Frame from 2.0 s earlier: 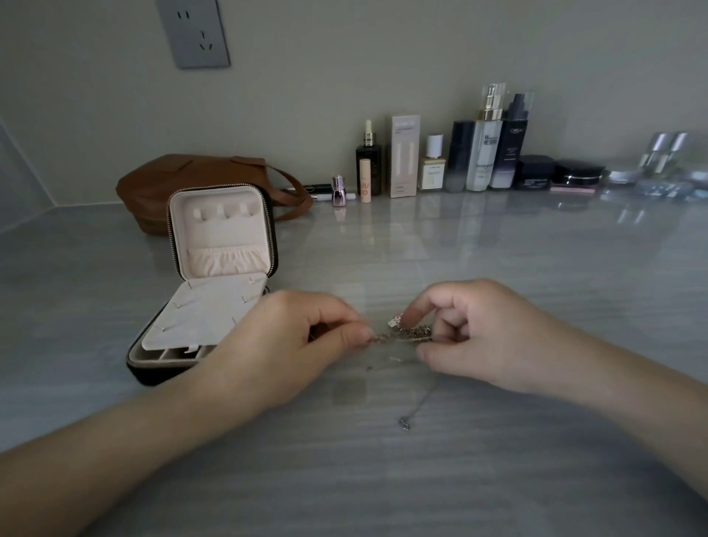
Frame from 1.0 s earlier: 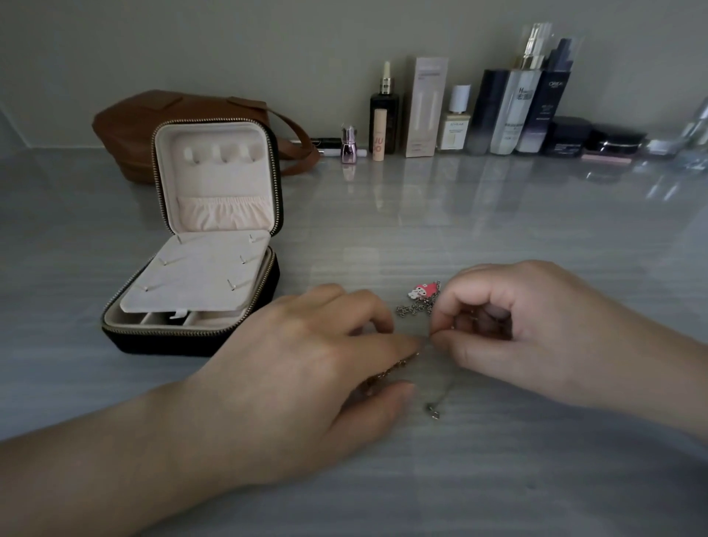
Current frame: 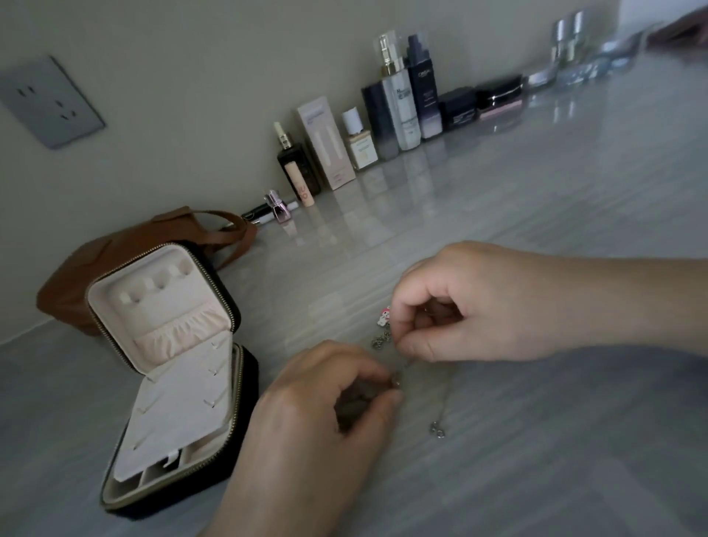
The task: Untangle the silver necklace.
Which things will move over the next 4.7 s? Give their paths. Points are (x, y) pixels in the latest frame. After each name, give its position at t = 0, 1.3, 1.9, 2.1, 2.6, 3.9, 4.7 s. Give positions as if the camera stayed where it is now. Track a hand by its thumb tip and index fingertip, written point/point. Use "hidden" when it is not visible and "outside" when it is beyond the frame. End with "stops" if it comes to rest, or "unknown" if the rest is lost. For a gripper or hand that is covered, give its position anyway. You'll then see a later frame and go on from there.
tangled thin silver and gold necklaces: (398, 374) (392, 372) (390, 372) (392, 367) (383, 360) (372, 362) (370, 347)
left hand: (409, 397)/(398, 368) (418, 398)/(392, 379) (387, 388)/(389, 336) (415, 376)/(391, 358) (384, 376)/(381, 351) (371, 370)/(389, 350) (369, 358)/(376, 347)
right hand: (388, 350)/(403, 353) (383, 357)/(395, 359) (387, 349)/(402, 352) (377, 333)/(382, 336) (386, 324)/(396, 335) (396, 357)/(368, 370) (375, 333)/(391, 353)

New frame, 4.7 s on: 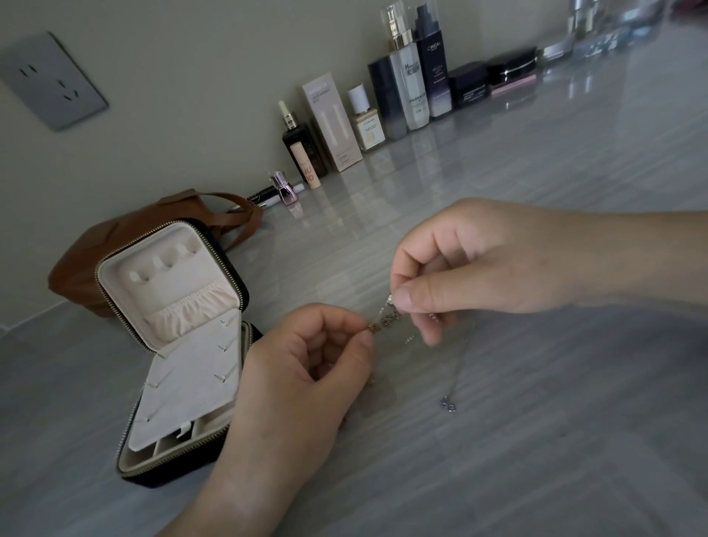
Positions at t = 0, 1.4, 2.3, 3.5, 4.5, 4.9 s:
tangled thin silver and gold necklaces: (381, 322) (378, 332) (380, 323) (372, 321) (372, 336) (377, 332)
left hand: (380, 333)/(386, 322) (384, 341)/(391, 328) (374, 331)/(388, 314) (370, 330)/(381, 329) (399, 332)/(389, 334) (387, 344)/(387, 348)
right hand: (386, 307)/(403, 327) (377, 330)/(372, 335) (381, 312)/(385, 319) (383, 318)/(383, 320) (379, 322)/(390, 342) (376, 323)/(387, 340)

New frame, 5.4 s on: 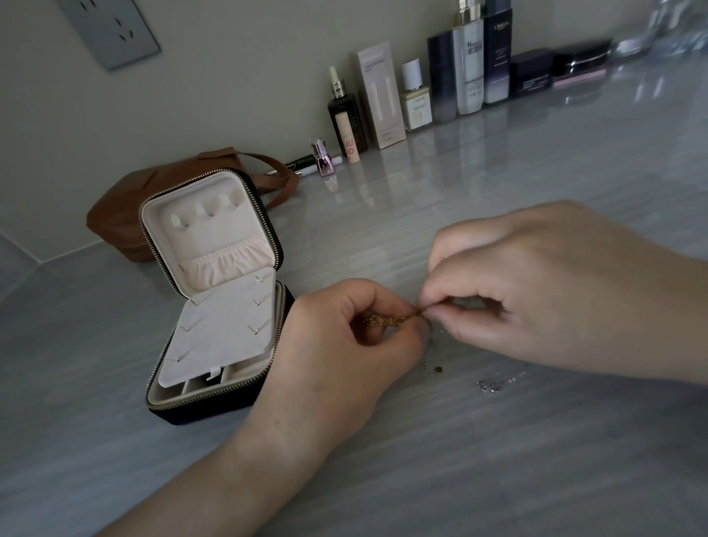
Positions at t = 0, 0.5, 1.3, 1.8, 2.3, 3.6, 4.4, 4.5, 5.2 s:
tangled thin silver and gold necklaces: (418, 314) (424, 305) (423, 315) (427, 301) (429, 291) (412, 280) (409, 276) (408, 277) (416, 282)
left hand: (440, 325)/(431, 329) (432, 318)/(430, 318) (436, 329)/(436, 333) (447, 313)/(438, 302) (429, 304)/(436, 290) (411, 299)/(416, 286) (395, 291)/(402, 292) (398, 289)/(404, 288) (412, 292)/(418, 285)
right hand: (429, 307)/(435, 332) (434, 292)/(428, 308) (411, 314)/(419, 328) (437, 303)/(433, 310) (438, 276)/(444, 292) (443, 269)/(427, 282) (479, 232)/(484, 244) (480, 237)/(485, 249) (464, 201)/(455, 226)

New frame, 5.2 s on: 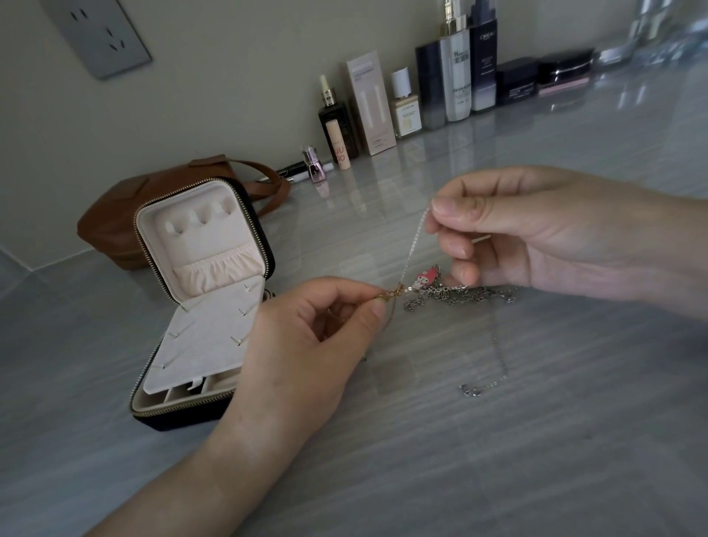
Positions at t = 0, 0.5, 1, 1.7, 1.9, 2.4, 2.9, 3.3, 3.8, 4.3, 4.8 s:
tangled thin silver and gold necklaces: (398, 289) (400, 309) (393, 311) (390, 316) (384, 316) (389, 318) (397, 305) (398, 298) (398, 301) (401, 307) (402, 316)
left hand: (396, 299)/(402, 292) (411, 310)/(411, 304) (404, 323)/(410, 310) (391, 298)/(399, 300) (381, 297)/(395, 292) (392, 295)/(411, 290) (398, 304)/(406, 281) (376, 292)/(383, 290) (357, 284)/(361, 290) (332, 277)/(349, 279) (346, 283)/(351, 283)
right hand: (443, 212)/(434, 236) (436, 229)/(422, 246) (437, 252)/(409, 259) (433, 258)/(409, 271) (413, 342)/(393, 347) (401, 316)/(383, 297) (411, 287)/(410, 297) (413, 279)/(420, 291) (423, 269)/(418, 284) (424, 268)/(424, 290) (423, 270)/(430, 293)

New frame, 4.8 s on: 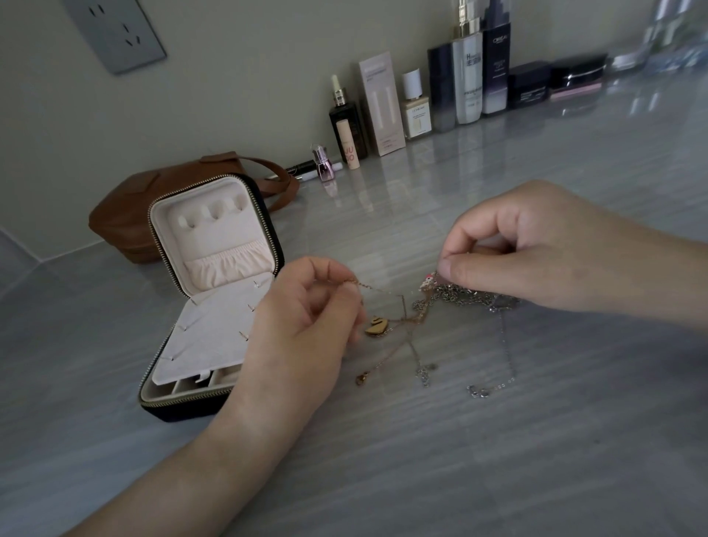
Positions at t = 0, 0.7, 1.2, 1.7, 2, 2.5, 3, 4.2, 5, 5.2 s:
tangled thin silver and gold necklaces: (410, 316) (422, 312) (412, 309) (404, 302) (409, 311) (416, 303) (420, 287) stops
left hand: (355, 282)/(360, 282) (443, 373)/(425, 376) (345, 242)/(345, 268) (287, 243)/(309, 251) (308, 252)/(334, 265) (360, 279)/(380, 260) (405, 293)/(414, 282) (359, 277)/(385, 292) (354, 283)/(376, 283) (352, 280)/(395, 273)
right hand: (434, 271)/(440, 294) (438, 272)/(441, 294) (443, 269)/(440, 290) (446, 274)/(445, 292) (444, 273)/(435, 287) (432, 243)/(413, 257) (429, 228)/(418, 241) (446, 246)/(448, 267) (442, 225)/(444, 245) (437, 230)/(444, 252)

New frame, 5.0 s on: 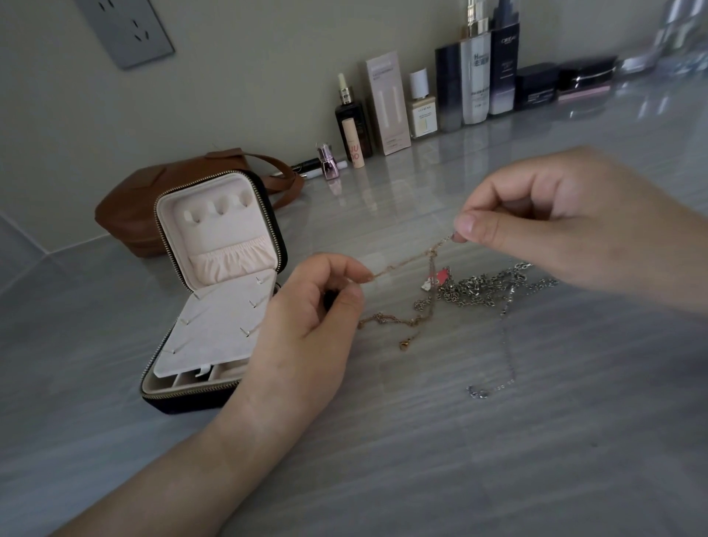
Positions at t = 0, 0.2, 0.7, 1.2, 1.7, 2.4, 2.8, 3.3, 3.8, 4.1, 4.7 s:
tangled thin silver and gold necklaces: (427, 282) (427, 286) (421, 295) (422, 293) (398, 279) (404, 292) (416, 298) (421, 294) (417, 294) (415, 294) (412, 303)
left hand: (356, 281)/(378, 282) (354, 279)/(397, 272) (444, 305)/(427, 276) (448, 306)/(440, 295) (398, 271)/(391, 273) (401, 284)/(406, 285) (428, 290)/(422, 299) (418, 301)/(412, 309) (400, 283)/(403, 307) (388, 276)/(393, 301) (386, 281)/(395, 305)
right hand: (445, 225)/(446, 245) (440, 230)/(447, 252) (417, 255)/(427, 277) (407, 253)/(417, 282) (419, 253)/(421, 271) (424, 265)/(424, 273) (424, 299)/(415, 300) (445, 274)/(443, 281) (445, 259)/(451, 268) (443, 256)/(449, 265) (428, 288)/(425, 259)

